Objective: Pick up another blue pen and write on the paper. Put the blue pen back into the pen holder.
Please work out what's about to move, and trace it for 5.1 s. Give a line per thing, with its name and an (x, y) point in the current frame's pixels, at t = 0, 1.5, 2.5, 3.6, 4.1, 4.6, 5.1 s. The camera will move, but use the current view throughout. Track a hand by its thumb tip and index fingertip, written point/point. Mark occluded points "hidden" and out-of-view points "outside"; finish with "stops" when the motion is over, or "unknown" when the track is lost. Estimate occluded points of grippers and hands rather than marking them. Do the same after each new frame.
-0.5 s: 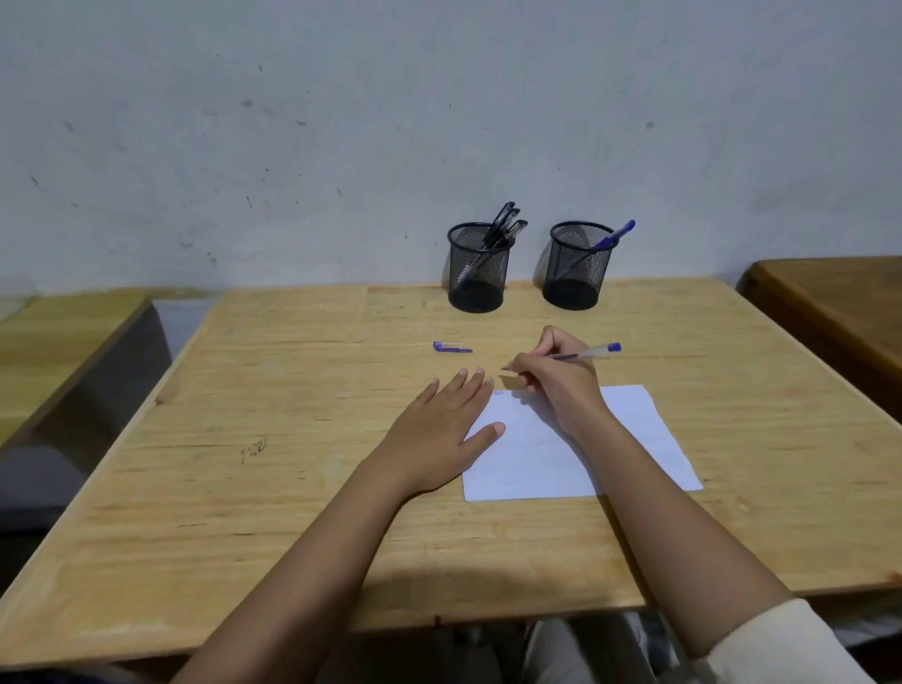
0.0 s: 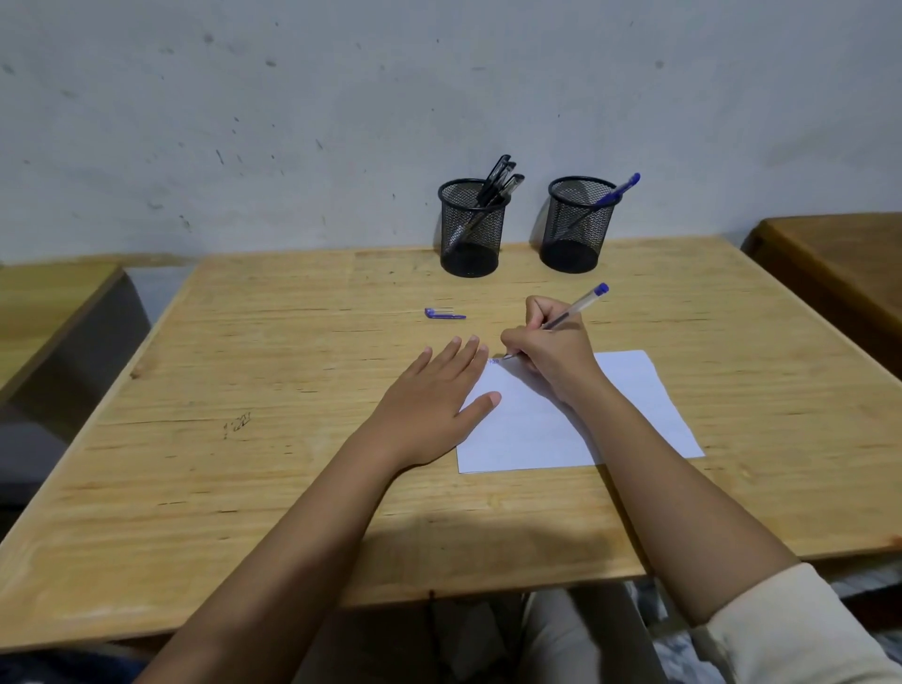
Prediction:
blue pen with clear barrel: (557, 320) (559, 315) (563, 296) (586, 284) (588, 288) (577, 271) (590, 234)
blue pen cap: (444, 315) (444, 315) (443, 314) (501, 294) (512, 293) (507, 278) (557, 194)
left hand: (492, 392)/(485, 340) (491, 392)/(485, 340) (435, 317)/(425, 281) (501, 301)/(501, 284) (502, 293)/(508, 277) (491, 279)/(495, 265) (554, 167)/(554, 159)
right hand: (508, 345)/(536, 337) (512, 338)/(537, 335) (516, 295)/(517, 279) (535, 295)/(535, 284) (538, 295)/(534, 276) (539, 273)/(539, 258) (589, 262)/(593, 245)

